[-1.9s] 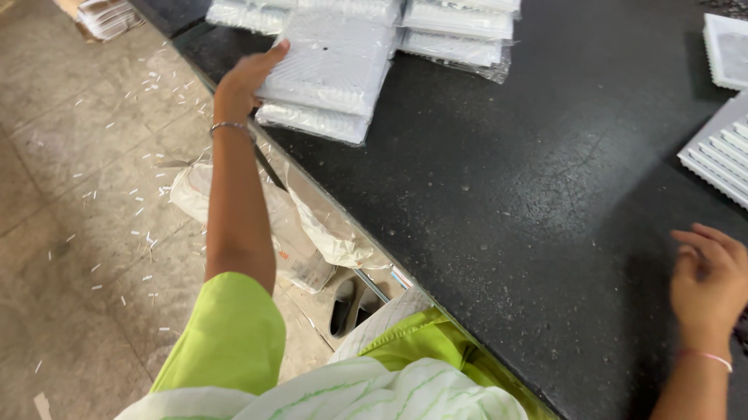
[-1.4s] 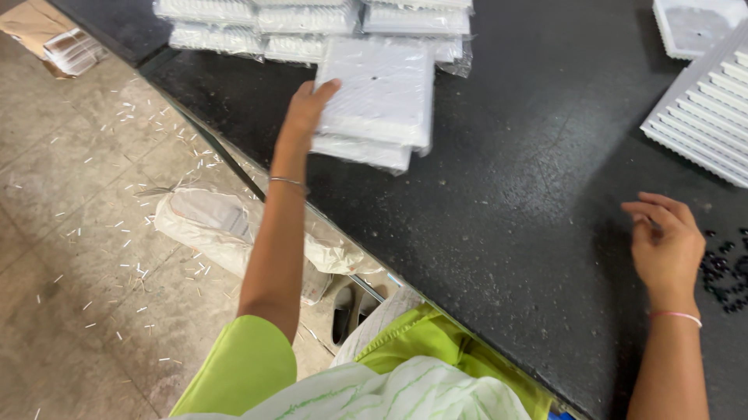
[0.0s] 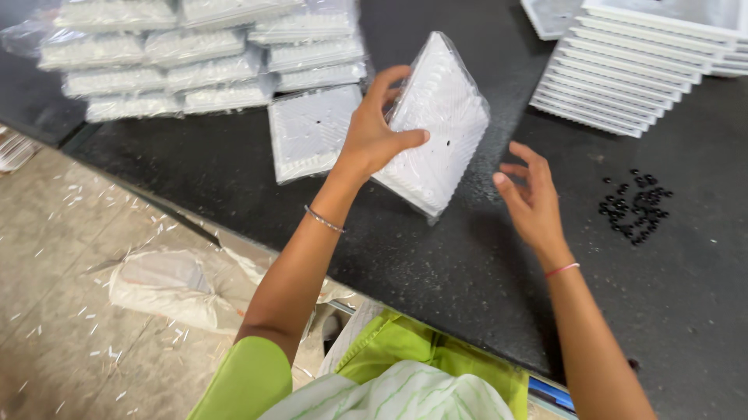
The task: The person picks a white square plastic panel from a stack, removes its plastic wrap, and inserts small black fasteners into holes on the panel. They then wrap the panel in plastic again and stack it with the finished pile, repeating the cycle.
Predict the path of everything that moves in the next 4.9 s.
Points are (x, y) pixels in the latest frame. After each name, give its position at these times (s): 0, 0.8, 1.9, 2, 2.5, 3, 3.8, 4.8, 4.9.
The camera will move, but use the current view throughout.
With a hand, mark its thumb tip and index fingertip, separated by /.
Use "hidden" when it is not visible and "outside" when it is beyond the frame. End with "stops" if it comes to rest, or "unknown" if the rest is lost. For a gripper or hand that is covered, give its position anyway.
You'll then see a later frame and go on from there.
white square ribbed panel: (437, 133) (475, 179) (460, 182) (461, 184) (459, 188) (461, 189) (473, 191) (463, 172) (464, 172)
clear plastic wrap: (435, 128) (478, 176) (460, 181) (463, 182) (486, 191) (485, 193) (502, 199) (486, 178) (489, 179)
left hand: (427, 138)/(406, 69) (512, 155)/(520, 138) (494, 130)/(492, 128) (500, 135)/(497, 133) (509, 141)/(509, 141) (509, 133)/(496, 124) (381, 146)/(368, 135) (411, 150)/(408, 154) (413, 149)/(410, 153)
right hand: (497, 178)/(513, 147) (518, 175)/(529, 151) (523, 192)/(521, 189) (534, 181)/(534, 176) (565, 164)/(557, 173) (535, 183)/(536, 167) (614, 178)/(616, 179) (544, 188)/(548, 190) (551, 193)/(561, 189)

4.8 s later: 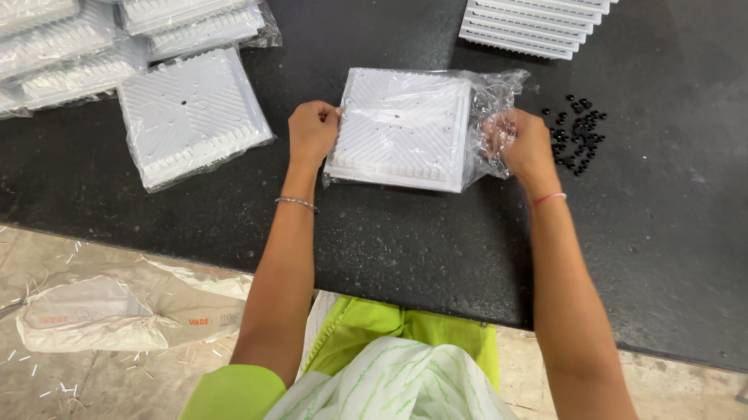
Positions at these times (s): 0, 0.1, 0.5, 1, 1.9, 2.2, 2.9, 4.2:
white square ribbed panel: (400, 126) (401, 125) (392, 117) (391, 117) (448, 122) (449, 122) (450, 119) (437, 122)
clear plastic wrap: (425, 127) (428, 128) (417, 121) (417, 126) (347, 105) (334, 120) (292, 182) hidden
left hand: (340, 109)/(338, 114) (342, 108)/(339, 113) (336, 91)/(333, 95) (336, 94)/(332, 99) (285, 67)/(290, 66) (269, 43)/(269, 45) (277, 159)/(286, 153) (226, 228)/(219, 224)
right hand: (485, 129)/(488, 130) (491, 133)/(501, 127) (481, 135)/(490, 121) (482, 149)/(477, 147) (513, 130)/(505, 122) (517, 127)/(507, 121) (515, 124)/(508, 117) (500, 136)/(492, 129)

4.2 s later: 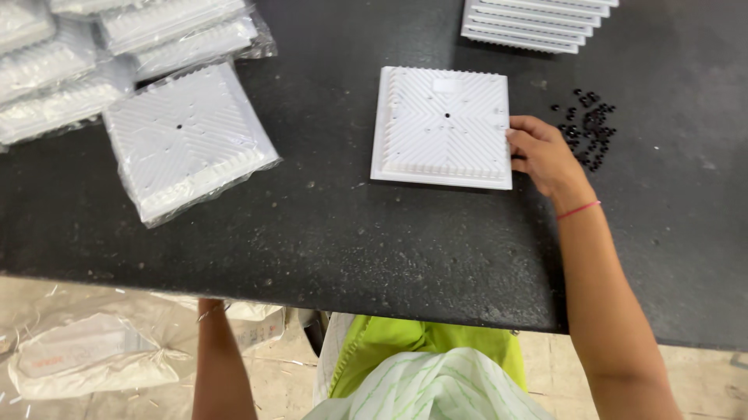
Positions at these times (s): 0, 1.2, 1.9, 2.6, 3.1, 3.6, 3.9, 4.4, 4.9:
white square ribbed panel: (445, 124) (429, 129) (433, 139) (434, 139) (442, 135) (445, 135) (445, 134) (445, 133) (438, 135)
small black fastener: hidden hidden hidden hidden (480, 108) (444, 124) (444, 122) hidden hidden
left hand: (226, 247)/(217, 243) (366, 110)/(365, 100) (368, 127)/(365, 93) (368, 127)/(365, 94) (375, 125)/(367, 96) (380, 123)/(366, 94) (380, 123)/(367, 93) (379, 123)/(366, 93) (369, 101)/(365, 110)
right hand: (508, 133)/(499, 126) (492, 134)/(487, 118) (557, 106)/(558, 99) (557, 119)/(564, 107) (488, 117)/(485, 101) (450, 128)/(444, 116) (451, 127)/(444, 114) (472, 130)/(445, 123) (483, 131)/(449, 127)

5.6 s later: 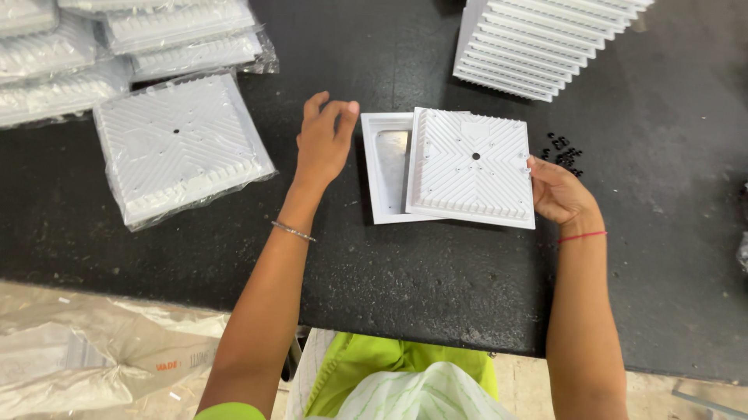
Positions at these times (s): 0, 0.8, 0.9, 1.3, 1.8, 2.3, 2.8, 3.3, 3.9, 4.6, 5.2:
white square ribbed panel: (473, 163) outside outside outside hidden hidden hidden hidden hidden hidden hidden
white square ribbed panel with mounting lugs: (395, 167) (395, 167) (395, 167) (395, 167) (395, 167) (395, 167) (445, 164) (438, 165) (471, 153) (437, 181) (432, 182)
pile of small black fasteners: (563, 154) (563, 154) (563, 154) (563, 154) (563, 154) (563, 154) (563, 154) (563, 154) (563, 154) (563, 154) (545, 164)
left hand: (354, 108)/(350, 109) (353, 101)/(352, 111) (355, 101)/(354, 112) (358, 104)/(355, 114) (350, 108)/(347, 115) (341, 138)/(345, 122) (345, 160)/(363, 143) (359, 165)/(374, 157) (359, 151)/(370, 134) (363, 165)/(349, 144) (364, 166)/(348, 144)
right hand: (532, 158)/(516, 155) outside outside outside outside (519, 148)/(513, 136) (498, 165)/(488, 146) (488, 167)/(474, 153) (509, 180)/(494, 158) (470, 172)/(461, 170) (513, 155)/(535, 132)

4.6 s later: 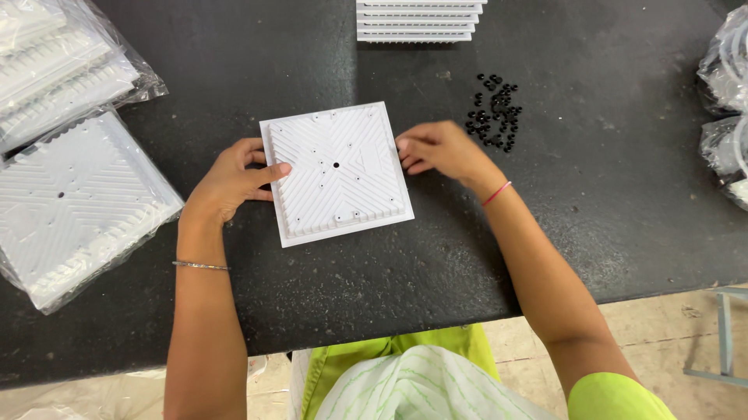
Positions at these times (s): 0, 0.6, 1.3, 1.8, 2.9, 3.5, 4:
pile of small black fasteners: (496, 113) (480, 120) (462, 128) (455, 131) stops
left hand: (288, 166)/(274, 145) (292, 166)/(273, 145) (296, 163)/(280, 145) (297, 163)/(281, 146) (308, 158)/(290, 141) stops
right hand: (406, 139)/(399, 139) (450, 107)/(470, 75) (484, 86)/(482, 70) (452, 129)/(452, 115) (355, 164)/(345, 152) (353, 164)/(344, 151) (367, 162)/(347, 150)

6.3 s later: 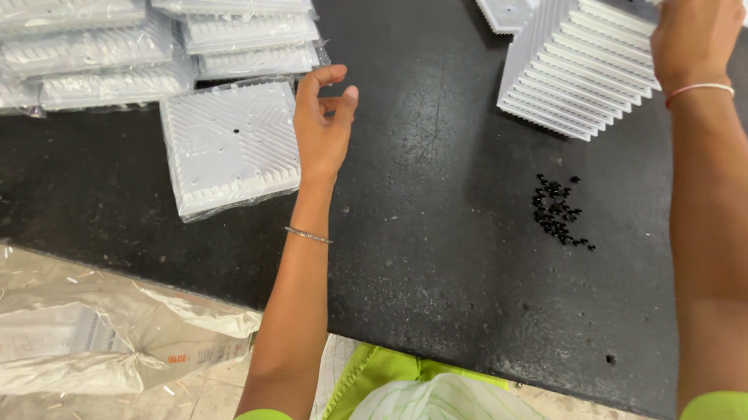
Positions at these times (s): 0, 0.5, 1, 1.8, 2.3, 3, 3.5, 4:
plastic-wrapped white panel pack: (235, 145) (235, 145) (235, 145) (235, 145) (413, 157) (415, 159) (430, 159) (441, 156)
left hand: (353, 92)/(341, 71) (358, 94)/(350, 76) (221, 107)/(168, 91) (326, 111)/(317, 93) (337, 125)/(333, 135) (335, 132)/(329, 134) (348, 120)/(346, 129) (347, 106)/(341, 96)

